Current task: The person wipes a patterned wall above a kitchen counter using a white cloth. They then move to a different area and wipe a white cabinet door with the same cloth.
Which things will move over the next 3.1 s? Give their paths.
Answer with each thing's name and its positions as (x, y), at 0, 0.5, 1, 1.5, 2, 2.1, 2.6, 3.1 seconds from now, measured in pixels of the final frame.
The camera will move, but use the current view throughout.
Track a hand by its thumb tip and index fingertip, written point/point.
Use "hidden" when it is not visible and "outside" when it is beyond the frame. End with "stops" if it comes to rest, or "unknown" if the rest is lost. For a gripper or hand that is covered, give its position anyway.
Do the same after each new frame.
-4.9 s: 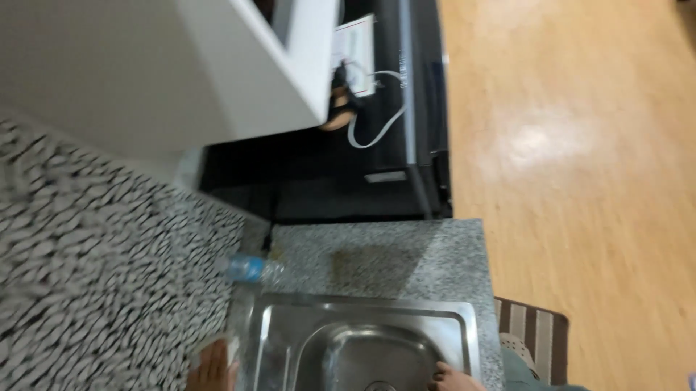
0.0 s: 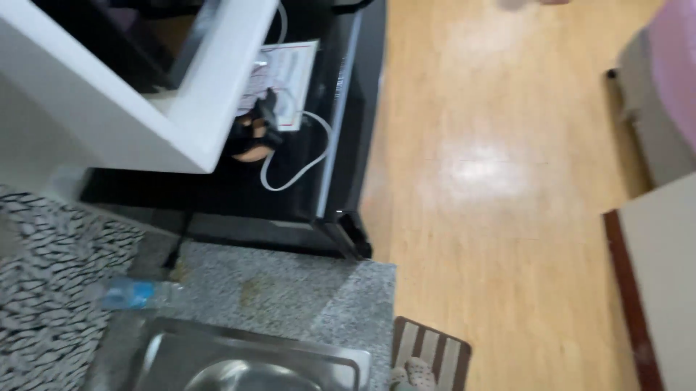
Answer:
white cloth: hidden hidden (243, 378) outside (471, 390) (494, 375) (632, 327) (640, 320)

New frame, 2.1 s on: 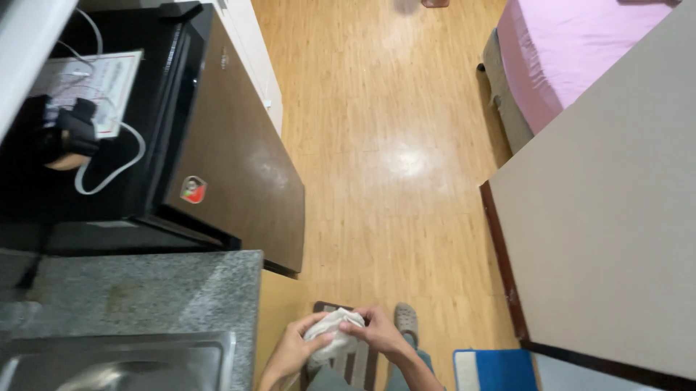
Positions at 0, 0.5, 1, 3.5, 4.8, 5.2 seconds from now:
white cloth: (335, 332) (439, 274) (446, 268) (304, 305) (330, 233) (344, 210)
left hand: (333, 336)/(333, 317) (429, 270)/(430, 274) (417, 248)/(427, 264) (303, 292)/(304, 288) (330, 226)/(330, 228) (343, 200)/(345, 204)
right hand: (339, 324)/(339, 329) (456, 263)/(445, 267) (461, 263)/(455, 266) unknown

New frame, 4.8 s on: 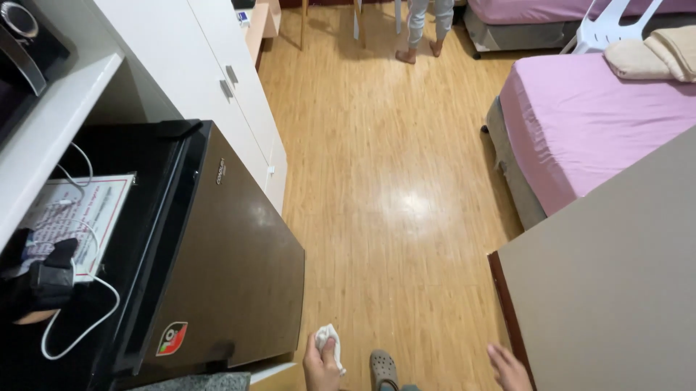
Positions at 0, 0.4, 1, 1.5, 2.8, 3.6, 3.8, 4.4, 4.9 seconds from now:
white cloth: (329, 345) (344, 329) (357, 319) (398, 314) (368, 98) (338, 40) (328, 39) (240, 63) (277, 79)
left hand: (329, 338)/(330, 338) (344, 318)/(345, 319) (353, 306)/(357, 310) (404, 312)/(405, 309) (366, 93)/(363, 94) (332, 39)/(332, 49) (322, 39)/(324, 46) (244, 54)/(228, 67) (277, 75)/(270, 82)
right hand: (488, 334)/(485, 329) (402, 303)/(392, 298) (408, 326)/(412, 345) (413, 317)/(407, 314) (370, 98)/(370, 103) (340, 37)/(335, 31) (330, 32)/(324, 30) (310, 41)/(304, 43) (274, 12)/(268, 13)

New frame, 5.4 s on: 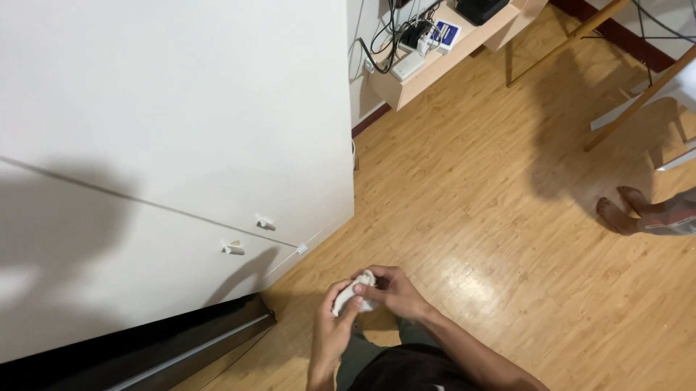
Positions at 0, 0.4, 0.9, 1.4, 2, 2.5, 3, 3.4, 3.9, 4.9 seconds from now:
white cloth: (355, 293) (396, 267) (434, 212) (484, 129) (539, 73) (539, 50) (495, 68) (468, 54) (449, 65) (437, 75)
left hand: (359, 295)/(355, 280) (399, 267)/(389, 261) (433, 211)/(426, 211) (484, 128)/(471, 129) (519, 71)/(509, 70) (512, 75)/(504, 78) (491, 85)/(485, 89) (436, 66)/(423, 62) (419, 79)/(405, 60) (414, 87)/(403, 67)
right hand: (356, 289)/(351, 279) (402, 263)/(411, 260) (439, 210)/(442, 206) (483, 132)/(487, 128) (544, 74)/(542, 72) (542, 50)/(539, 48) (499, 66)/(496, 64) (468, 57)/(467, 49) (454, 71)/(450, 64) (445, 85)/(435, 79)

